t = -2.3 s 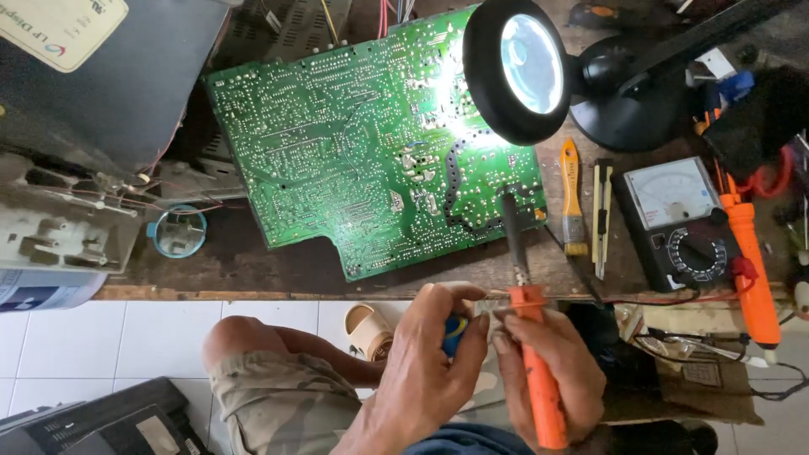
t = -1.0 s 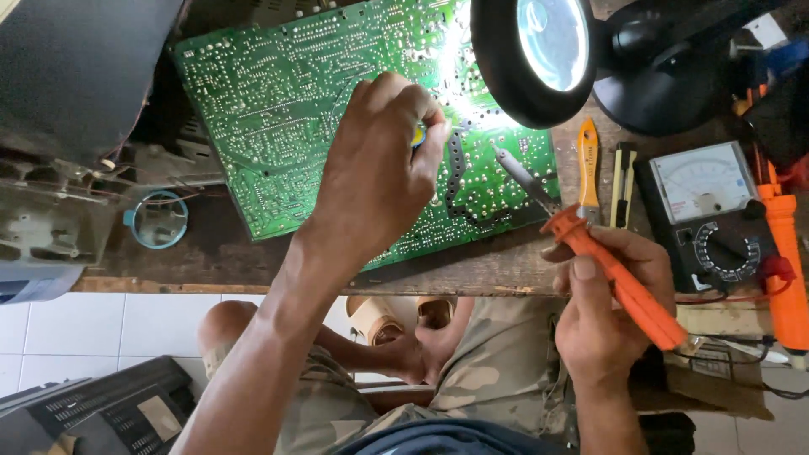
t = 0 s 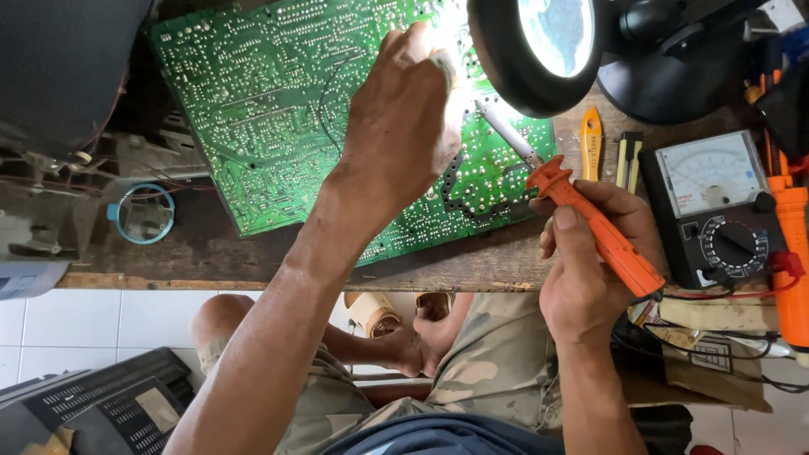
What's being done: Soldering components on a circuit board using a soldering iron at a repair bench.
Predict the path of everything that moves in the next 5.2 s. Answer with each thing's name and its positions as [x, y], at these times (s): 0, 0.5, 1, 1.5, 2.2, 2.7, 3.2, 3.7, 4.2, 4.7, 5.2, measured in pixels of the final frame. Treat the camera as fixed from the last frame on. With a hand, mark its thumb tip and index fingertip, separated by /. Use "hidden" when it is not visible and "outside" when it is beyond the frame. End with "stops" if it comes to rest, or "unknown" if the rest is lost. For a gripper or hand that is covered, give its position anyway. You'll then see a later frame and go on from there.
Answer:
left hand: [428, 129]/[436, 102] [429, 127]/[432, 110] [423, 132]/[436, 117] [418, 127]/[422, 128] [428, 125]/[426, 119] [440, 150]/[442, 116] [437, 151]/[433, 138] [440, 150]/[436, 132] [432, 156]/[444, 118] [425, 140]/[432, 140] [429, 137]/[432, 138]
right hand: [566, 212]/[582, 192] [563, 215]/[579, 192] [563, 215]/[579, 190] [570, 218]/[588, 190] [566, 215]/[581, 191] [582, 225]/[598, 200] [571, 221]/[584, 198] [574, 219]/[585, 197] [576, 221]/[589, 196] [574, 224]/[589, 199] [567, 221]/[582, 199]

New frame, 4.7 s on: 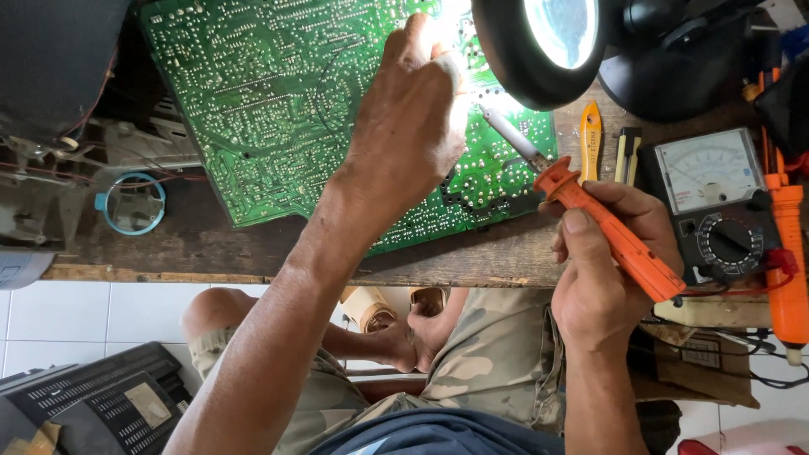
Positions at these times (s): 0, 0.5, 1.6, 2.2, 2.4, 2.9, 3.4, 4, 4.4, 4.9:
left hand: [425, 132]/[433, 132] [430, 128]/[433, 129] [430, 129]/[445, 98] [432, 132]/[439, 128] [432, 136]/[440, 136] [444, 139]/[453, 104] [429, 135]/[444, 122] [425, 141]/[434, 147] [428, 145]/[435, 153] [435, 143]/[434, 154]
right hand: [576, 219]/[591, 194] [569, 215]/[584, 193] [576, 219]/[591, 195] [563, 218]/[583, 192] [561, 221]/[582, 196] [560, 222]/[580, 195] [571, 224]/[595, 196] [558, 220]/[582, 194] [561, 222]/[581, 192] [566, 222]/[588, 193]

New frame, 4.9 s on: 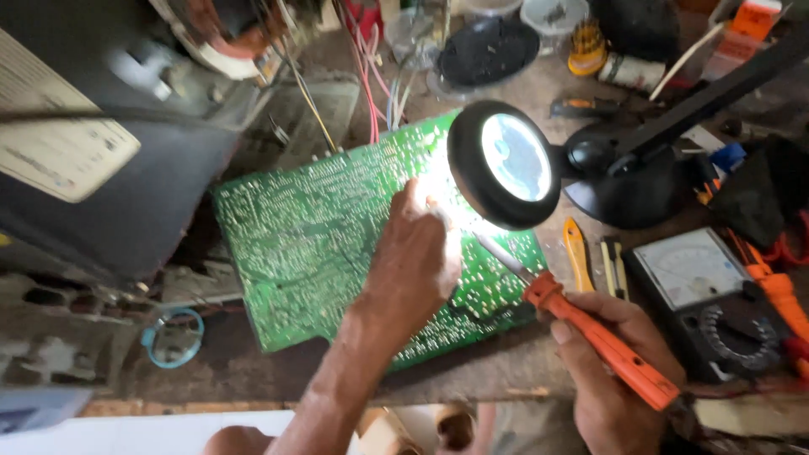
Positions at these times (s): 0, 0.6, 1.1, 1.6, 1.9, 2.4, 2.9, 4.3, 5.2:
left hand: [437, 266]/[437, 275] [427, 259]/[437, 267] [433, 268]/[439, 261] [435, 266]/[441, 263] [440, 251]/[448, 232] [437, 271]/[442, 273] [434, 271]/[446, 282] [451, 264]/[448, 261] [445, 265]/[441, 243]
right hand: [562, 327]/[575, 299] [549, 329]/[566, 301] [552, 330]/[562, 302] [551, 331]/[557, 302] [556, 327]/[570, 300] [563, 326]/[576, 300] [558, 328]/[572, 298] [556, 329]/[567, 301] unknown

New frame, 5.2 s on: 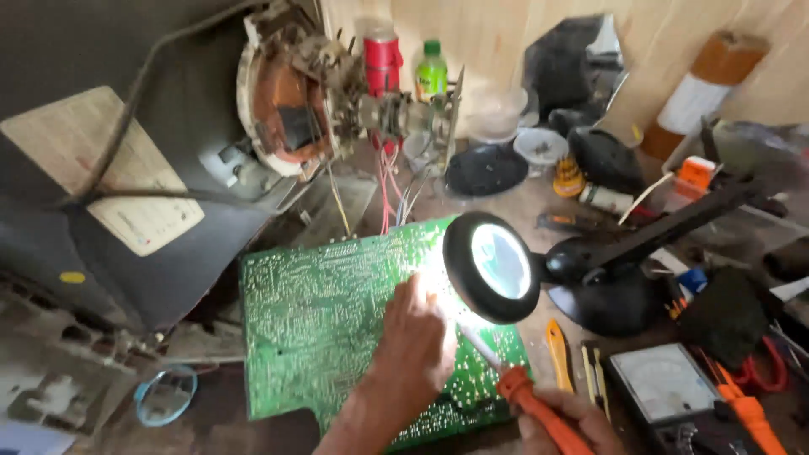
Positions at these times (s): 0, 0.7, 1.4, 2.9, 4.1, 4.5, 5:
left hand: [431, 353]/[429, 332] [429, 360]/[429, 344] [425, 354]/[428, 363] [421, 349]/[426, 338] stops

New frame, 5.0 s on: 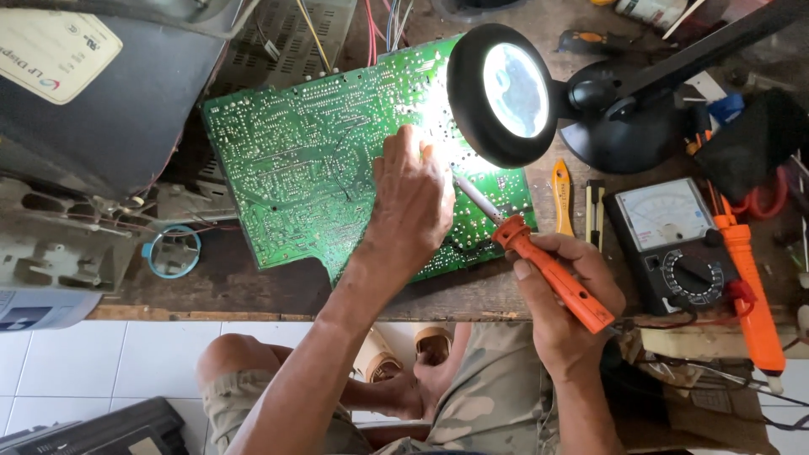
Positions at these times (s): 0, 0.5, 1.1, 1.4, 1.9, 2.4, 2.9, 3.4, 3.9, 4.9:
orange-handled soldering iron: [525, 248] [524, 248] [523, 250] [524, 249] [526, 251] [522, 252] [526, 252] [530, 252] [524, 252] [499, 294]
blue and yellow solder wire spool: hidden hidden [415, 214] [427, 280] [429, 318] [426, 321] [427, 322] [428, 322] [428, 322] [450, 333]
left hand: [432, 197]/[432, 175] [432, 180]/[427, 173] [429, 205]/[425, 203] [450, 263]/[447, 253] [454, 301]/[458, 292] [449, 308]/[453, 302] [449, 309]/[449, 302] [449, 310]/[449, 302] [450, 310]/[449, 301] [473, 317]/[472, 330]
right hand: [523, 267]/[538, 244] [523, 267]/[538, 244] [522, 270]/[535, 249] [524, 270]/[536, 249] [527, 269]/[536, 248] [521, 276]/[534, 250] [522, 279]/[531, 258] [528, 279]/[537, 258] [522, 280]/[532, 261] [491, 325]/[497, 306]

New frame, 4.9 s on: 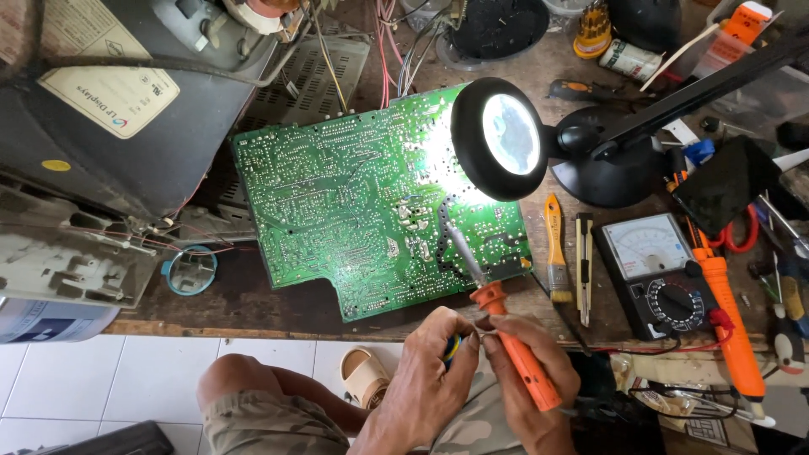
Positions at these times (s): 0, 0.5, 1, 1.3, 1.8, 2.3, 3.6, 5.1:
orange-handled soldering iron: [497, 313] [500, 310] [521, 307] [550, 304] [555, 276] [540, 264] stops
blue and yellow solder wire spool: [451, 349] [460, 350] [442, 348] [406, 271] [427, 208] [435, 205] stops
left hand: [472, 334]/[472, 346] [476, 349]/[484, 342] [474, 332]/[472, 339] [433, 258]/[433, 259] [436, 202]/[436, 205] [434, 222]/[436, 191] [433, 230]/[434, 193] [434, 225]/[439, 207]
right hand: [489, 342]/[495, 324] [498, 339]/[500, 319] [512, 336]/[523, 313] [548, 323]/[557, 304] [561, 292]/[567, 275] [540, 281]/[553, 261] stops

